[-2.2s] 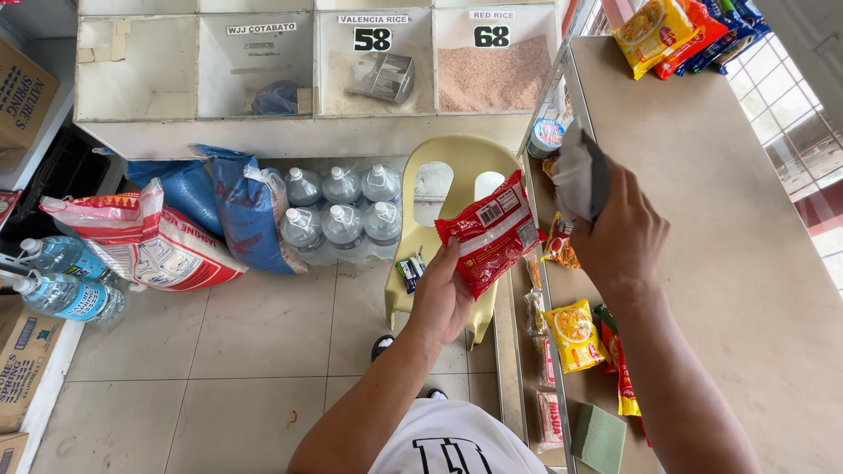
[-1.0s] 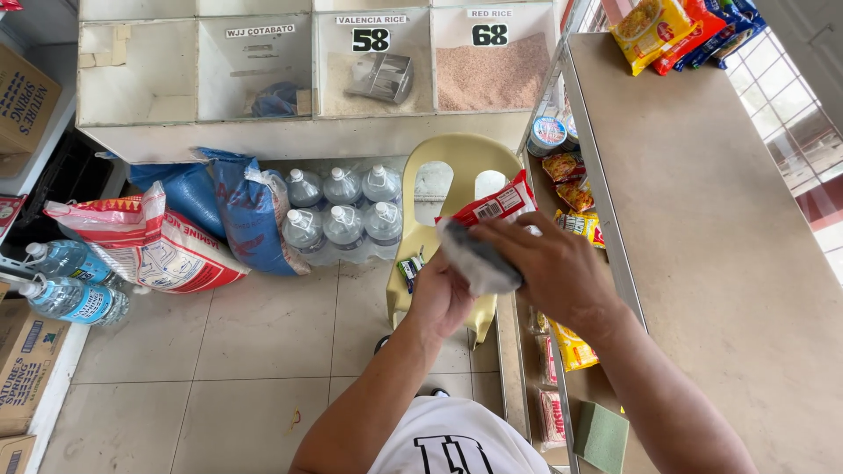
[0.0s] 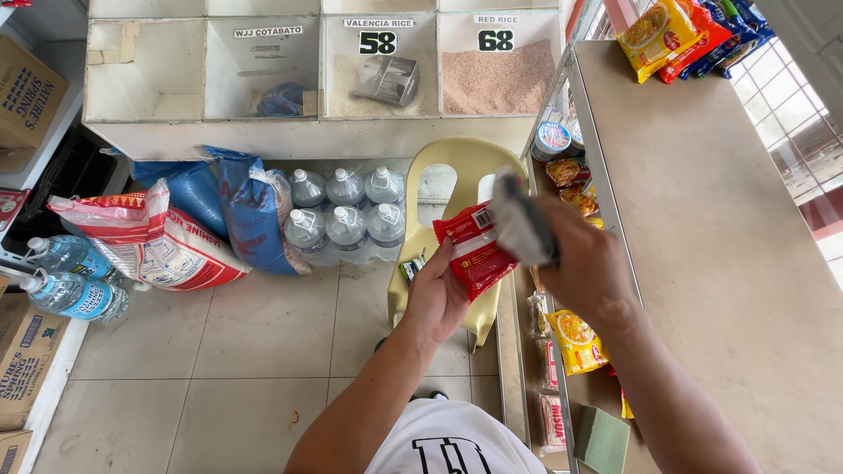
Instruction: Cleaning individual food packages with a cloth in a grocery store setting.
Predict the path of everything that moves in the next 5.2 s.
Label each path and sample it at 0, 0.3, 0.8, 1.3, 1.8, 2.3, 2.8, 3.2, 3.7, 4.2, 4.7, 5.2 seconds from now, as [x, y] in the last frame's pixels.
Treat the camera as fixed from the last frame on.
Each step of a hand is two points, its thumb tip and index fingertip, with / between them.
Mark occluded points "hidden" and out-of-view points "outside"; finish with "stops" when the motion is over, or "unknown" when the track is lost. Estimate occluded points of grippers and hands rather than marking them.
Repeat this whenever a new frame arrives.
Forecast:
red instant noodle packet: [481, 248] [487, 227] [490, 239] [488, 235] [494, 230] [484, 243] [470, 229] [475, 263] [488, 258] [486, 253] [476, 246] [467, 238]
grey and white cloth: [522, 221] [493, 261] [482, 306] [482, 295] [486, 283] [561, 214] [505, 275] [537, 245] [560, 224] [560, 220] [537, 216] [553, 227]
left hand: [445, 242]/[464, 231] [443, 242]/[462, 232] [443, 249]/[464, 243] [442, 252]/[465, 244] [445, 255]/[470, 254] [439, 242]/[460, 229] [433, 252]/[453, 239] [431, 251]/[453, 238] [429, 252]/[456, 240] [430, 252]/[451, 238] [435, 242]/[453, 223] [425, 245]/[438, 222]
right hand: [538, 265]/[525, 207] [536, 280]/[498, 239] [533, 318]/[476, 282] [533, 322]/[477, 282] [522, 310]/[480, 272] [552, 258]/[544, 202] [502, 293]/[499, 271] [525, 261]/[528, 238] [568, 249]/[553, 212] [580, 231]/[553, 200] [551, 231]/[541, 189] [565, 234]/[555, 192]

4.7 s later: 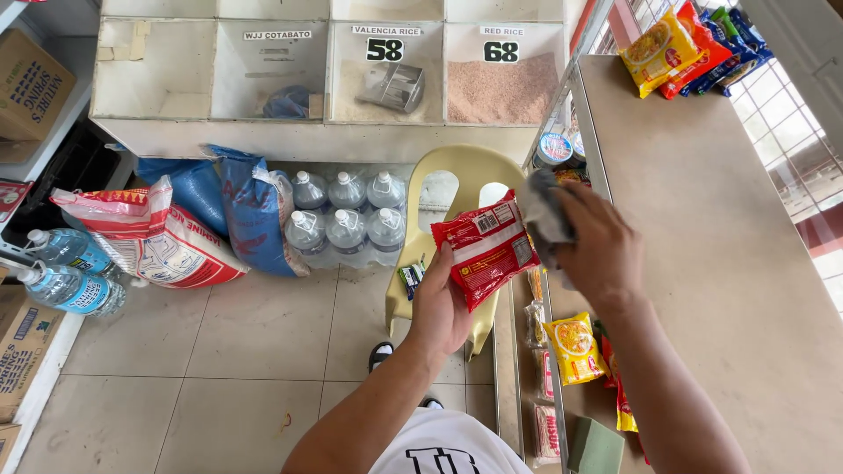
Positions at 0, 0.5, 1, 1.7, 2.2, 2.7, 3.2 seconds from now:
red instant noodle packet: [486, 249] [477, 242] [548, 250] [510, 279] [546, 195] [662, 91] [671, 84]
grey and white cloth: [548, 221] [562, 233] [562, 300] [614, 247] [671, 270] [671, 289] [686, 296]
left hand: [446, 243]/[464, 225] [435, 245]/[448, 224] [562, 294]/[567, 238] [500, 271]/[507, 255] [540, 184]/[547, 168] [652, 75]/[645, 50] [643, 69]/[657, 23]
right hand: [561, 237]/[553, 194] [574, 241]/[565, 198] [532, 251]/[526, 215] [642, 246]/[647, 236] [697, 275]/[705, 262] [698, 295]/[711, 284] [703, 304]/[723, 294]

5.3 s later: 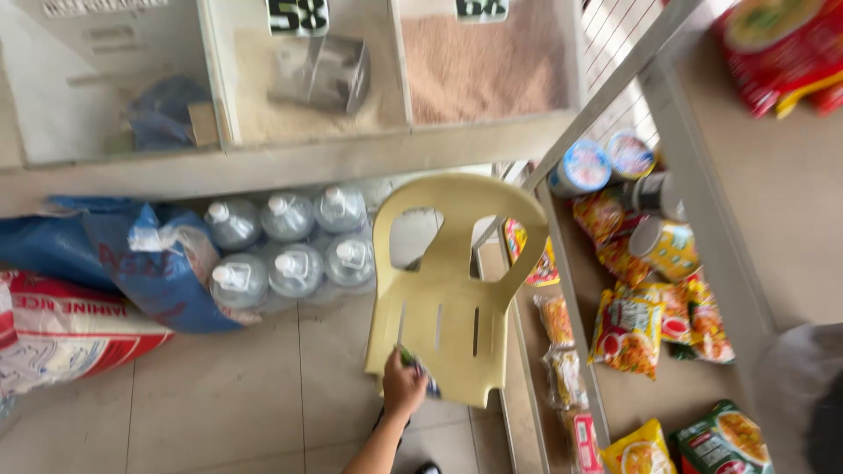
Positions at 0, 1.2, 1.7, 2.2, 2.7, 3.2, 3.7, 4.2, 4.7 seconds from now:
blue and green instant noodle packet: [419, 373] hidden outside hidden hidden hidden hidden hidden hidden

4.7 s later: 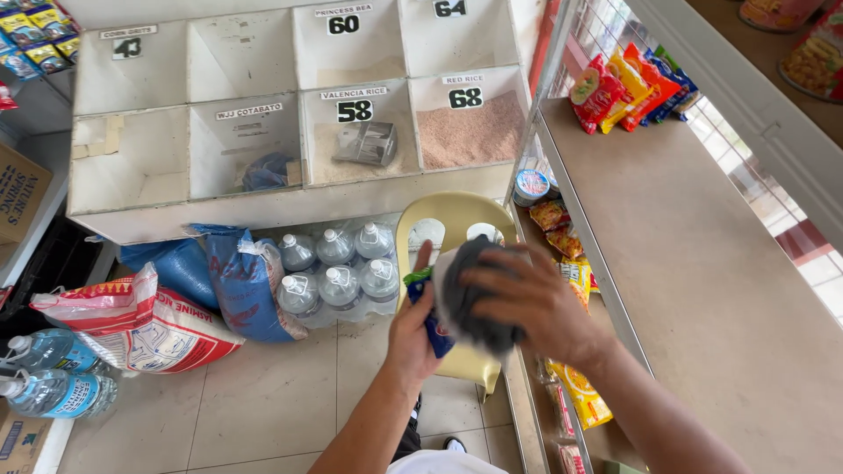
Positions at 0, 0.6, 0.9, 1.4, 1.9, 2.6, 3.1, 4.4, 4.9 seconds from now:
grey and white cloth: [474, 295] [480, 327] [493, 264] [487, 274] [501, 257] [503, 255] [483, 277] [503, 252] [476, 304]
blue and green instant noodle packet: [432, 316] [434, 292] [442, 300] [443, 307] [444, 301] [447, 304] [444, 317] [449, 305] [439, 322]
left hand: [431, 288]/[423, 250] [422, 283]/[426, 243] [413, 287]/[426, 254] [419, 287]/[432, 251] [407, 285]/[422, 251] [411, 288]/[430, 254] [416, 290]/[434, 257] [404, 290]/[421, 252] [414, 292]/[435, 261]
right hand: [476, 320]/[475, 312] [482, 344]/[467, 292] [526, 294]/[506, 237] [514, 305]/[500, 245] [520, 286]/[513, 233] [529, 282]/[516, 229] [514, 303]/[494, 245] [540, 281]/[513, 228] [514, 316]/[475, 275]

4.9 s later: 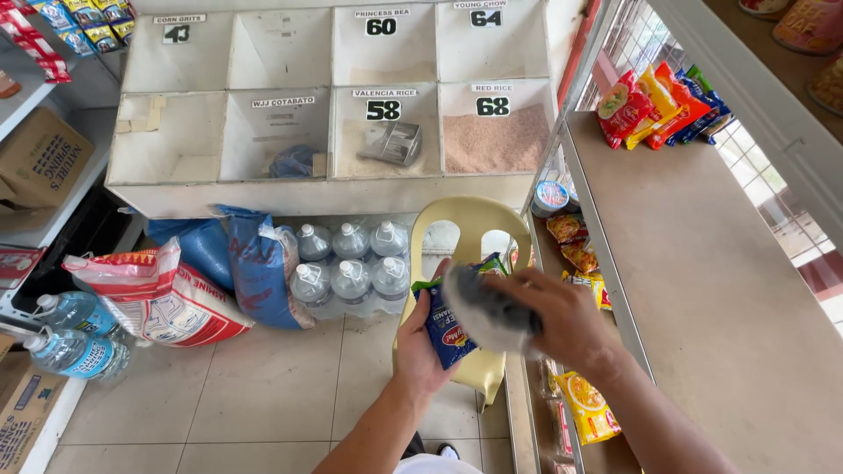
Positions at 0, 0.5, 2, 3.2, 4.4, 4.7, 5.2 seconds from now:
grey and white cloth: [487, 308] [483, 289] [463, 321] [462, 303] [489, 271] [462, 303] [506, 287]
blue and green instant noodle packet: [449, 323] [454, 328] [486, 273] [440, 329] [441, 304] [418, 284] [470, 289]
left hand: [426, 291]/[449, 262] [431, 293]/[451, 263] [421, 287]/[436, 256] [416, 285]/[430, 252] [404, 281]/[424, 247] [410, 292]/[422, 249] [472, 299]/[458, 247]
right hand: [525, 322]/[488, 279] [517, 310]/[490, 274] [496, 348]/[455, 302] [508, 342]/[458, 288] [513, 291]/[484, 262] [471, 330]/[449, 295] [500, 300]/[509, 294]

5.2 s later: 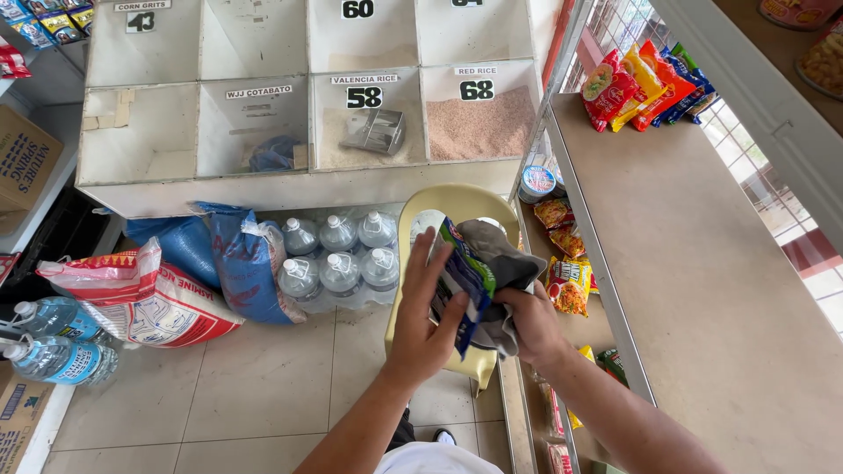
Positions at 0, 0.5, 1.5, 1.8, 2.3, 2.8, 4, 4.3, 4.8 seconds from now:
grey and white cloth: [501, 279] [523, 263] [455, 313] [480, 269] [519, 248] [479, 345] [457, 337] [512, 257] [500, 260]
blue and green instant noodle packet: [464, 283] [435, 291] [479, 258] [443, 287] [462, 279] [462, 269] [479, 272] [466, 290] [464, 294]
left hand: [466, 295]/[450, 242] [425, 286]/[418, 283] [433, 286]/[442, 278] [430, 276]/[443, 269] [429, 271]/[441, 255] [424, 265]/[439, 240] [435, 272]/[455, 257] stops
right hand: [494, 293]/[503, 286] [529, 285]/[542, 254] [465, 329]/[448, 299] [515, 304]/[475, 259] [544, 271]/[520, 228] [494, 358]/[458, 328] [474, 351]/[443, 326] [537, 271]/[517, 237] [530, 281]/[506, 243]

